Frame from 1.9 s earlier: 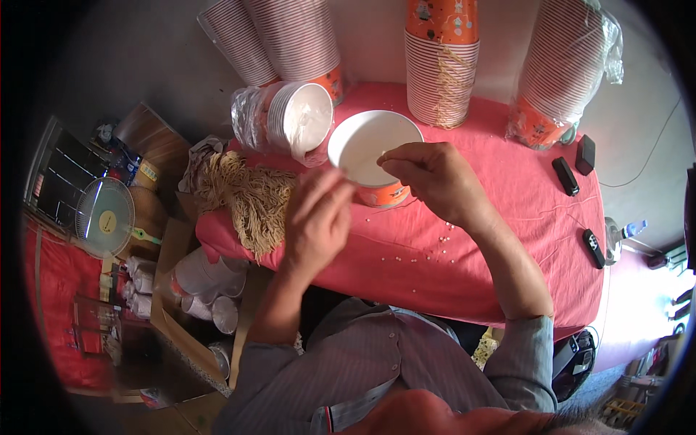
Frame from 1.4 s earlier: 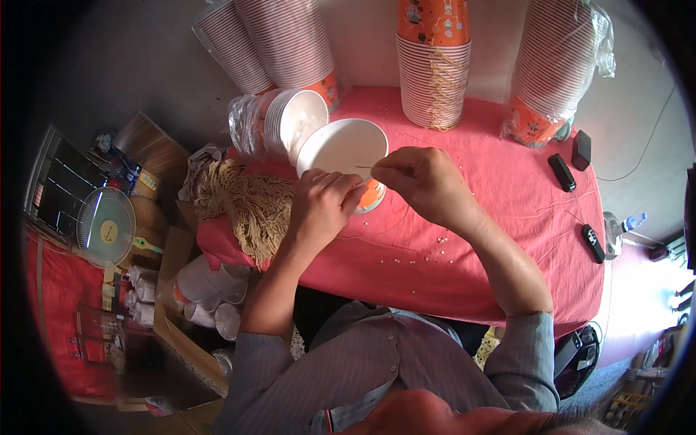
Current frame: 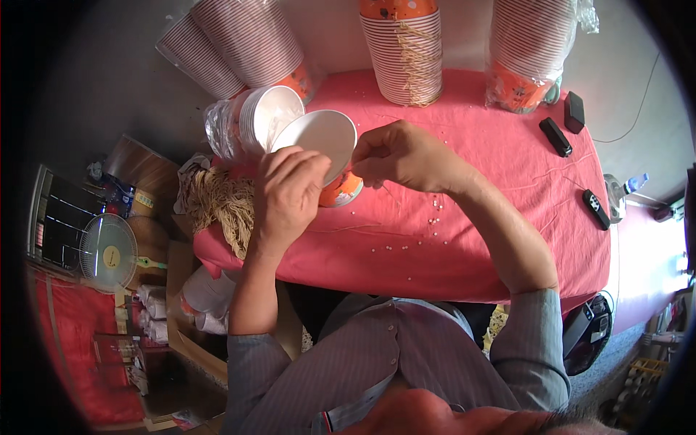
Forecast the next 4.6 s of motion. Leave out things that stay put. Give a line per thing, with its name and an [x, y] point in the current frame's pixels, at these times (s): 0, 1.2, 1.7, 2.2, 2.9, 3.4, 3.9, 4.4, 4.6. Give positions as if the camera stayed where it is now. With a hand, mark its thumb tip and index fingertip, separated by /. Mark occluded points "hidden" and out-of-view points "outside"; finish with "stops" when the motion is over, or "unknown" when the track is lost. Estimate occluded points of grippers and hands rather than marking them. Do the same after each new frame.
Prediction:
orange and white paper bucket: [320, 157] [318, 156] [318, 157] [316, 158] [311, 157] [301, 147] [300, 142] stops
piece of tan string: [353, 165] [347, 150] [348, 150] [346, 152] [347, 168] [340, 167] [342, 163] [327, 189] [329, 178]
left hand: [326, 170]/[325, 162] [330, 169]/[325, 169] [337, 170]/[332, 166] [334, 152]/[338, 143] [339, 179]/[339, 169] [349, 195]/[348, 187] [340, 162]/[348, 163] [315, 156]/[323, 154] [308, 164]/[318, 156]
right hand: [360, 173]/[359, 175] [352, 155]/[355, 149] [354, 156]/[357, 148] [355, 156]/[357, 149] [353, 159]/[347, 152] [352, 167]/[346, 179] [355, 177]/[361, 176] [340, 214]/[351, 215] [341, 173]/[340, 184]

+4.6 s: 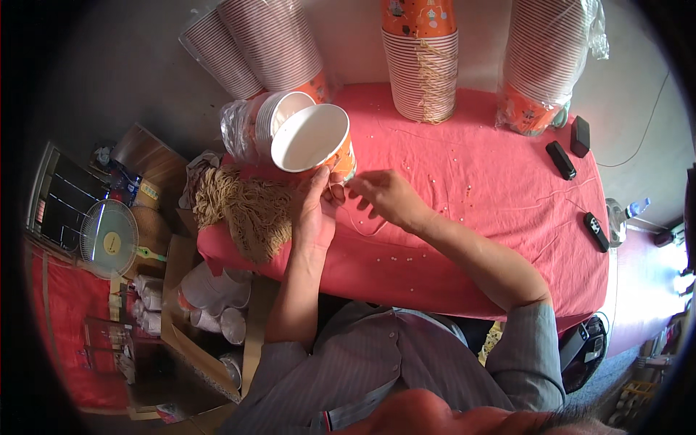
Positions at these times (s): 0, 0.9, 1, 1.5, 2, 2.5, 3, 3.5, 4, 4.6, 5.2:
orange and white paper bucket: [314, 144] [328, 153] [329, 153] [330, 153] [328, 152] [330, 153] [330, 153] stops
piece of tan string: [340, 185] [352, 199] [352, 201] [350, 207] [341, 204] [350, 214] [348, 212] [349, 209] [351, 218] [352, 211] [350, 209]
left hand: [322, 170]/[331, 163] [356, 207]/[352, 202] [353, 209]/[347, 203] [349, 212]/[345, 205] [339, 207]/[335, 198] [340, 206]/[352, 211] [344, 206]/[352, 207] [345, 202]/[348, 204] [345, 204]/[348, 206] stops
right hand: [353, 181]/[350, 192] [356, 190]/[346, 179] [359, 196]/[346, 184] [361, 207]/[350, 197] [365, 204]/[349, 194] [365, 206]/[352, 199] [365, 207]/[353, 202] [365, 204]/[349, 199] [370, 196]/[362, 194] [372, 213]/[369, 211] [378, 204]/[374, 197]

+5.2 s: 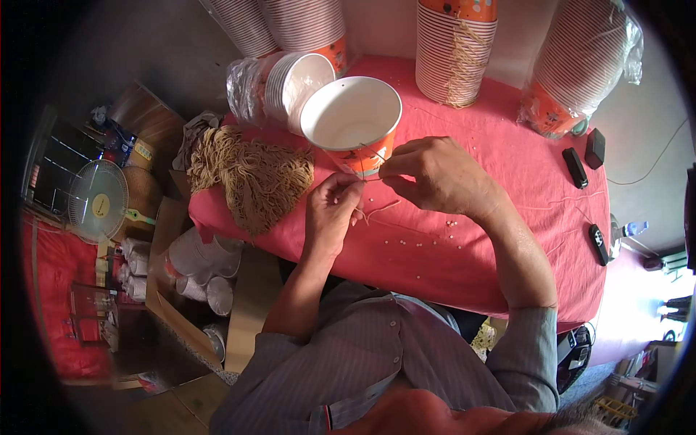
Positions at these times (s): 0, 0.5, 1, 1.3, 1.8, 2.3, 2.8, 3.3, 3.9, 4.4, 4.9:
orange and white paper bucket: [352, 124] [350, 125] [351, 125] [349, 127] [353, 131] [377, 136] [405, 156] stops
piece of tan string: [364, 185] [363, 182] [369, 189] [364, 198] [399, 223] [368, 194] [370, 135] [412, 114] [405, 132] [381, 137] [390, 171]
left hand: [360, 184]/[361, 184] [361, 184]/[360, 184] [364, 206]/[367, 201] [363, 204]/[359, 199] [413, 265]/[410, 257] [325, 252]/[323, 242] [346, 128]/[353, 131] [389, 93]/[397, 99] [335, 155]/[336, 148] [373, 151]/[369, 133] [366, 154]/[369, 141]
right hand: [397, 183]/[394, 176] [399, 172]/[391, 162] [402, 151]/[391, 139] [371, 201]/[360, 187] [375, 167]/[366, 157] [427, 142]/[424, 138] [447, 150]/[432, 140] [404, 186]/[385, 174] [418, 123]/[409, 115] [401, 137]/[389, 128] [384, 159]/[378, 141]

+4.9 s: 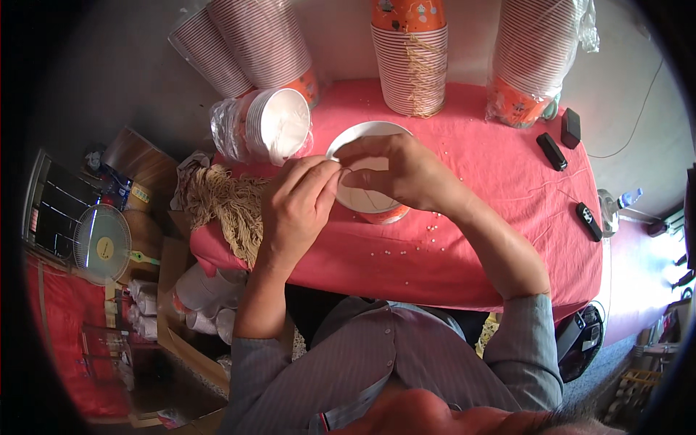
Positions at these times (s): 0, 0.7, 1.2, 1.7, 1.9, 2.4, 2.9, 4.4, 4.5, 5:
orange and white paper bucket: [374, 172] [373, 173] [377, 175] [379, 175] [381, 176] [388, 175] [385, 172] [378, 167] stops
piece of tan string: [359, 187] [349, 189] [423, 167] [423, 165] [424, 164] [434, 164] [428, 160] [347, 183] [334, 171] [362, 186]
left hand: [336, 175]/[336, 164] [343, 213]/[328, 187] [347, 222]/[327, 192] [348, 223]/[327, 192] [349, 223]/[329, 192] [353, 221]/[332, 182] [336, 207]/[332, 192] [317, 159]/[324, 164] [309, 153]/[315, 157] [349, 176]/[353, 178]
right hand: [351, 177]/[344, 162] [360, 188]/[357, 187] [352, 194]/[352, 195] [352, 198]/[354, 199] [353, 198]/[355, 199] [354, 197]/[356, 198] [352, 195]/[354, 196] [358, 171]/[349, 153] [365, 172]/[351, 152] [358, 156]/[350, 143]

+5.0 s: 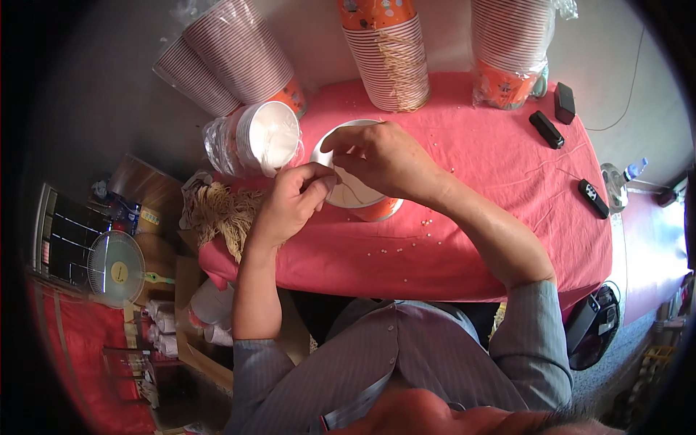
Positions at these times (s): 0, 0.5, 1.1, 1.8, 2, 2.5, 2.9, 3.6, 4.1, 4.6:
piece of tan string: [348, 188] [330, 158] [340, 151] [327, 171] [325, 178] [333, 178] [324, 174] [328, 175] [325, 178] [334, 174]
left hand: [334, 181]/[339, 182] [318, 165]/[326, 167] [322, 169]/[327, 172] [319, 163]/[326, 165] [323, 169]/[332, 171] [322, 176]/[330, 176] [317, 175]/[323, 178] [319, 177]/[326, 185] [306, 163]/[316, 170] [326, 175]/[329, 173]
right hand: [338, 160]/[330, 148] [344, 181]/[347, 170] [361, 138]/[365, 134] [338, 168]/[333, 164] [333, 170]/[326, 166] [334, 166]/[331, 166] [340, 175]/[332, 169] [340, 169]/[337, 164] [339, 173]/[341, 169] [344, 168]/[341, 159]

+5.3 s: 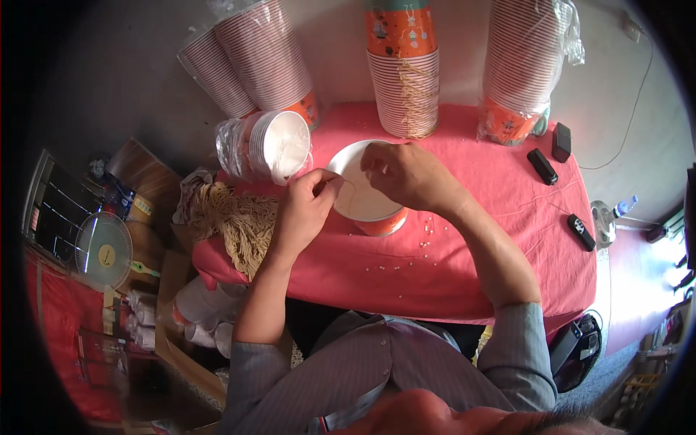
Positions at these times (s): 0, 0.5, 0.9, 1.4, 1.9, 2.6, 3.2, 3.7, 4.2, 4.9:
piece of tan string: [350, 185] [342, 180] [363, 193] [351, 174] [354, 165] [346, 183] [344, 184] [339, 182] [343, 179] [347, 189]
left hand: [339, 181]/[341, 181] [334, 156]/[336, 161] [350, 181]/[351, 185] [340, 175]/[345, 183] [335, 172]/[340, 180] [335, 172]/[341, 175] [336, 184]/[344, 185] [330, 175]/[335, 181] [329, 186]/[335, 193] [339, 191]/[345, 190]
right hand: [373, 175]/[369, 169] [370, 209]/[371, 206] [361, 175]/[360, 172] [368, 172]/[377, 170] [377, 165]/[377, 161] [362, 189]/[357, 184] [348, 177]/[344, 173] [352, 182]/[346, 178] [356, 170]/[351, 163] [355, 177]/[352, 176]

